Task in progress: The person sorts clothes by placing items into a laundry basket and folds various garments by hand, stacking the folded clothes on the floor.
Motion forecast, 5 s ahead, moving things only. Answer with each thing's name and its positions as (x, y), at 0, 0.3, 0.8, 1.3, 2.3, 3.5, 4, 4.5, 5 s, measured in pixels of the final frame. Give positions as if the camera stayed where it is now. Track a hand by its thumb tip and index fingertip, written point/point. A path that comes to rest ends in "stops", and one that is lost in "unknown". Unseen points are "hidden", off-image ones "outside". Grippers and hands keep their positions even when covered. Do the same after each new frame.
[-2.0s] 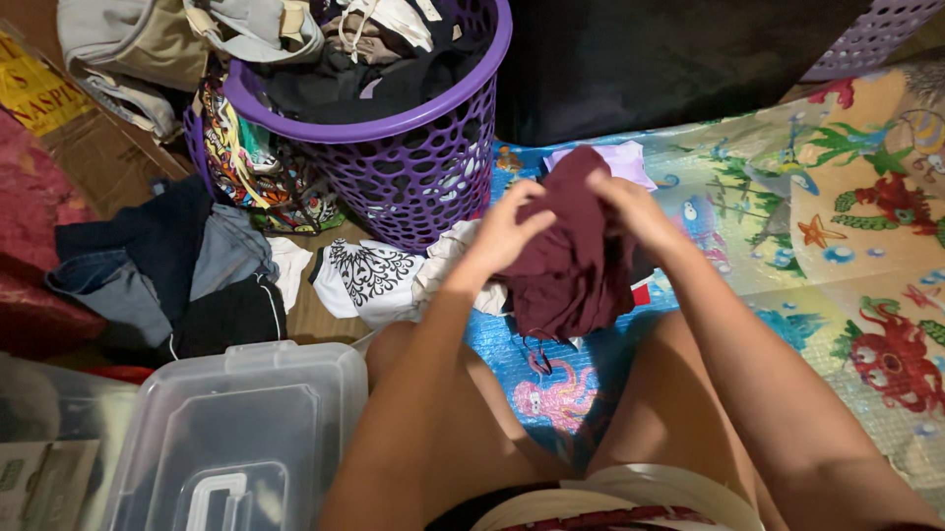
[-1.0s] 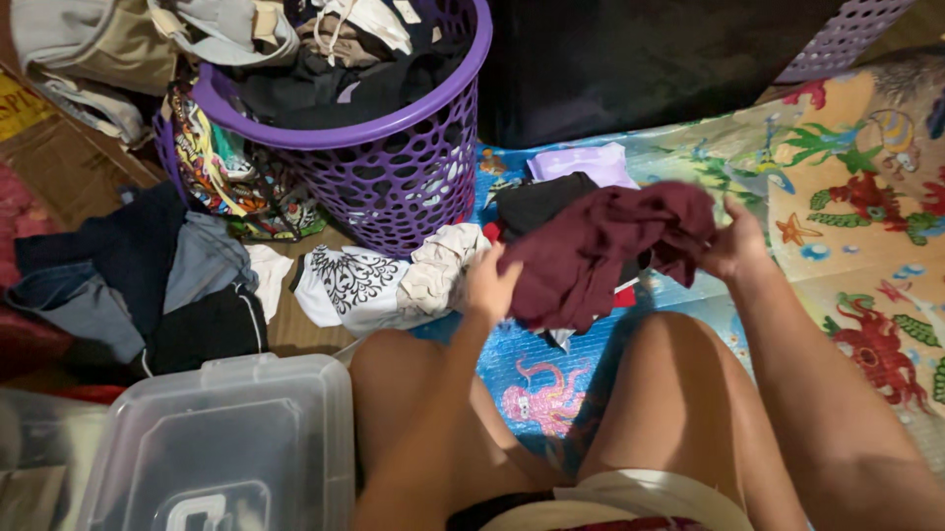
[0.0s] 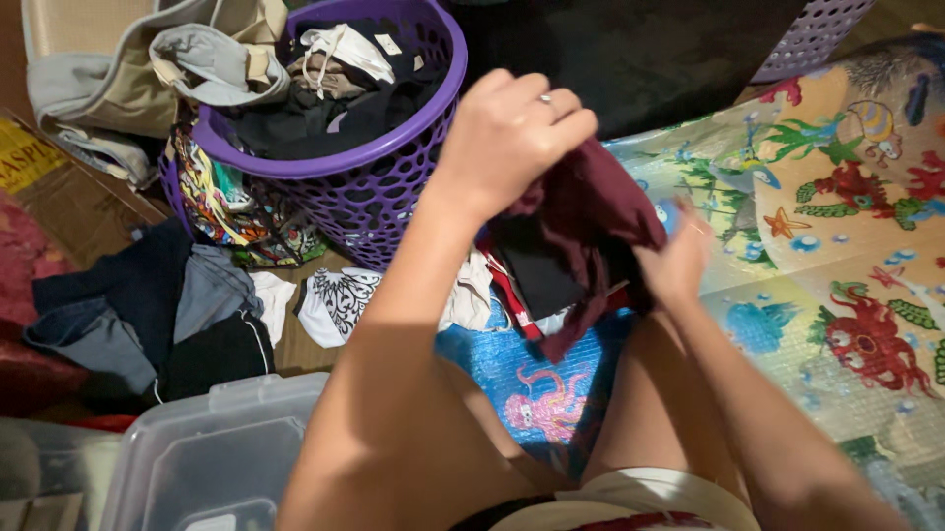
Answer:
maroon garment: (591, 214) (608, 216) (603, 207) (551, 208) (561, 206) (565, 161) (560, 209) (534, 197) (508, 212)
cream drawstring top: (470, 292) (470, 292) (470, 292) (470, 292) (470, 292) (470, 292) (470, 292) (470, 292) (456, 277)
left hand: (566, 132)/(567, 132) (572, 119)/(580, 112) (485, 341)/(492, 320) (547, 191)/(536, 160) (544, 220)/(471, 161) (505, 162)/(490, 137) (536, 206)/(534, 176) (592, 247)/(582, 212) (445, 267)/(443, 236)
right hand: (630, 248)/(660, 209) (606, 300)/(546, 286) (730, 124)/(673, 109) (607, 139)/(578, 134) (567, 147)/(595, 123) (643, 218)/(601, 205) (591, 293)/(574, 302) (569, 291)/(591, 249) (560, 282)/(577, 251)

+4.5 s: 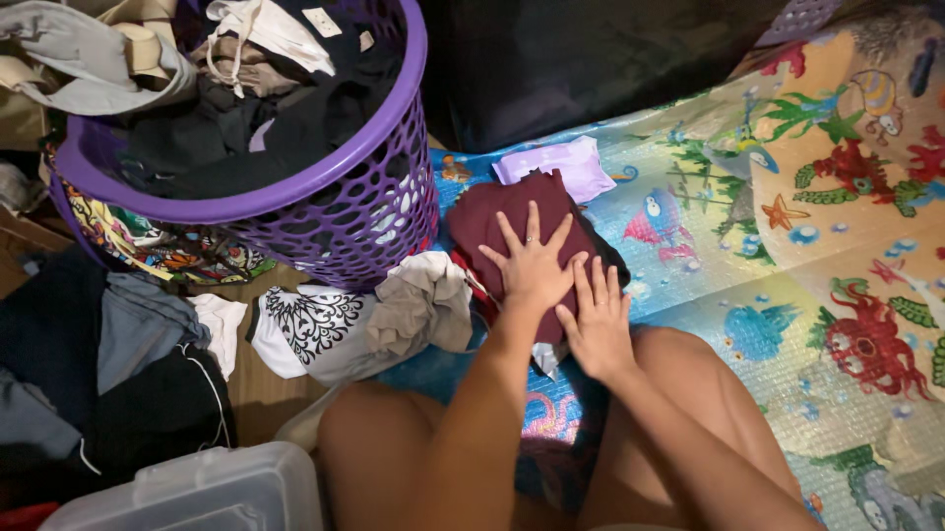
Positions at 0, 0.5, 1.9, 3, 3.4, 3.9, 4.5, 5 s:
maroon garment: (520, 236) (461, 224) stops
cream drawstring top: (421, 302) (432, 308) (492, 408) (573, 252) (505, 267) (532, 248) (524, 271) (538, 272)
left hand: (582, 257)/(568, 215) (416, 284)/(410, 248) (453, 319)/(460, 297) (553, 258)/(563, 231) (484, 226)/(502, 212) (454, 223)/(469, 209) (551, 277)/(523, 227) (373, 289)/(370, 280)
right hand: (557, 307)/(580, 258) (549, 306)/(567, 268) (530, 367)/(538, 309) (622, 209)/(630, 188) (566, 219)/(568, 216) (571, 222)/(569, 213) (543, 249)/(548, 208) (547, 231)/(561, 188)

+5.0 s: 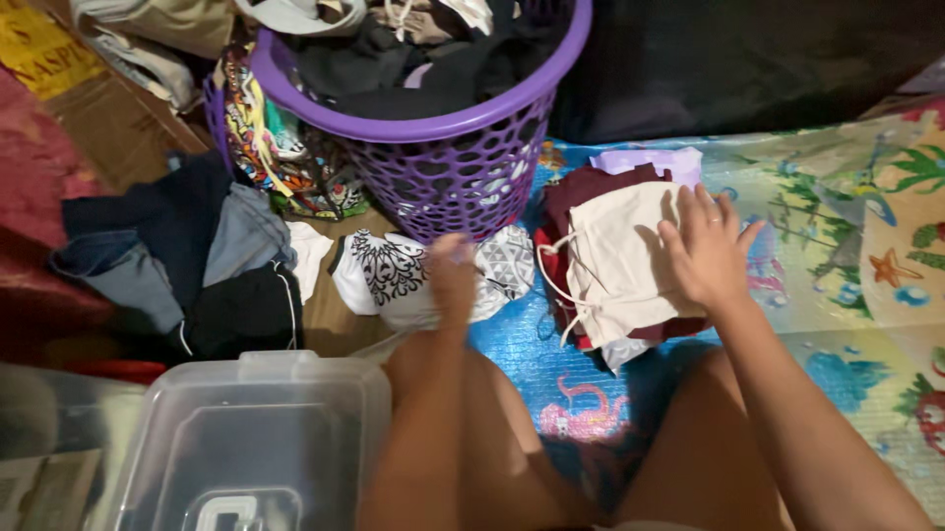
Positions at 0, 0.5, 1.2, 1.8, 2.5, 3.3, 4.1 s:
white garment with black patterns: (413, 277) (439, 277) (500, 250) (548, 290) (536, 292) (547, 313) (495, 254)
left hand: (463, 249)/(461, 239) (428, 258)/(424, 262) (531, 215)/(501, 212) (583, 219)/(554, 198) (492, 254)/(499, 250) (507, 262)/(531, 261) (412, 177)/(443, 171)
right hand: (661, 228)/(684, 189) (604, 241)/(605, 220) (528, 282)/(556, 245) (563, 266)/(564, 215) (578, 233)/(558, 213) (585, 222)/(568, 215) (587, 195)/(564, 167)

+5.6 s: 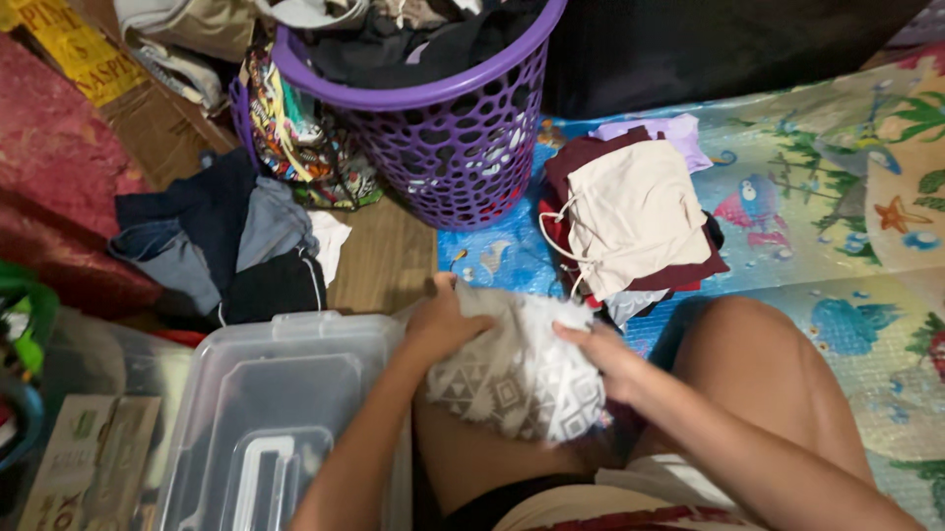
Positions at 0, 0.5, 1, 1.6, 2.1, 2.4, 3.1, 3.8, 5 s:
white garment with black patterns: (517, 361) (638, 206) (637, 205) (647, 197) stops
navy blue garment: (195, 209) (195, 209) (195, 209) (195, 209) (219, 194) (205, 207) (420, 220) (515, 320) (510, 370)
left hand: (491, 320)/(452, 274) (581, 171)/(558, 160) (630, 231)/(620, 182) (278, 214)/(249, 194) (234, 227)/(202, 193) (223, 218)/(216, 215) (369, 184)/(388, 187) (509, 428)/(494, 355) (479, 374)/(464, 344)
right hand: (556, 326)/(548, 326) (687, 126)/(714, 116) (626, 172)/(646, 137) (504, 204)/(507, 189) (415, 229)/(406, 203) (425, 245)/(415, 220) (434, 221)/(439, 209) (575, 266)/(534, 285) (554, 399)/(550, 412)

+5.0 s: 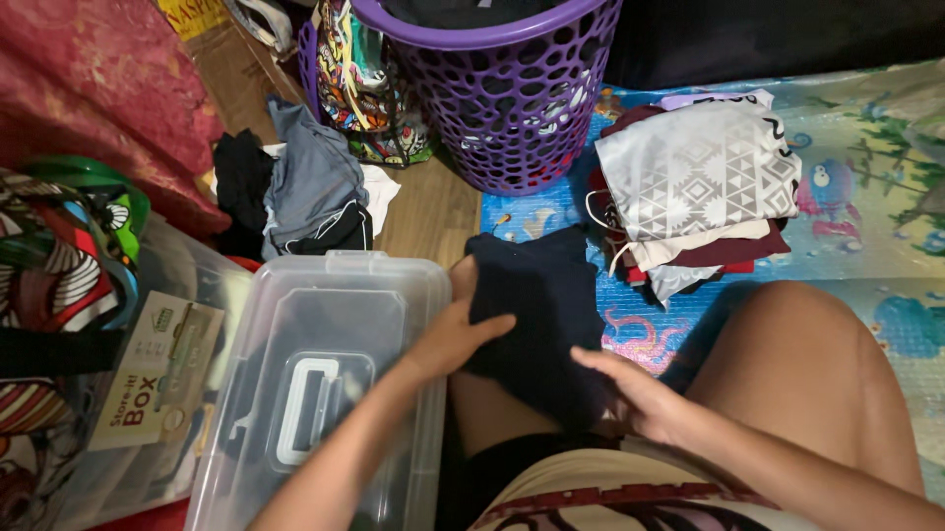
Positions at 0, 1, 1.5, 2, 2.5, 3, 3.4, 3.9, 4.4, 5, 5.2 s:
navy blue garment: (539, 322) (853, 154) (716, 114) (900, 147) (848, 160) (795, 153) (689, 227) (701, 247) (824, 206) (698, 158) (692, 158)
left hand: (509, 319)/(497, 291) (790, 216)/(796, 71) (783, 123)/(738, 18) outside (735, 97)/(786, 88) (636, 268)/(647, 257) (618, 247)/(639, 257) (653, 278)/(651, 227) (703, 207)/(746, 196) (671, 199)/(641, 160) (663, 182)/(619, 139)
right hand: (580, 351)/(574, 366) (841, 274)/(725, 225) (712, 280)/(849, 218) (811, 185)/outside outside outside (788, 168)/(774, 111) (640, 372)/(649, 301) outside/(840, 196) (822, 200)/(775, 207) (834, 195)/(822, 223)

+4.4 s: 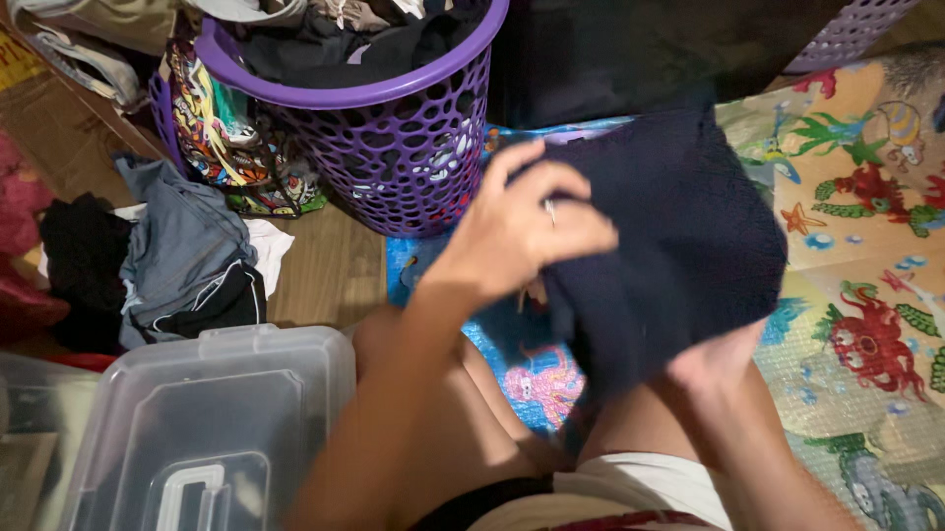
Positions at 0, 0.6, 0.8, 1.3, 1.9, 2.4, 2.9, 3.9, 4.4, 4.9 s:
navy blue garment: (664, 243) (569, 194) (564, 194) (592, 188) (600, 175) (567, 167) (544, 165) (555, 192) (580, 181) (586, 165)
left hand: (569, 253)/(602, 242) (551, 234)/(520, 200) (542, 219)/(498, 182) (612, 134)/(599, 94) (590, 100)/(581, 112) (537, 84)/(544, 84) (613, 76)/(599, 78) (517, 190)/(482, 195) (545, 180)/(503, 167) (474, 183)/(440, 173)
right hand: (781, 270)/(678, 227) (671, 223)/(638, 231) (680, 216)/(675, 241) (693, 182)/(677, 167) (701, 155)/(681, 132) (619, 141)/(605, 137) (589, 210)/(578, 199) (618, 201)/(628, 216) (646, 194)/(664, 205) (535, 191)/(552, 147)

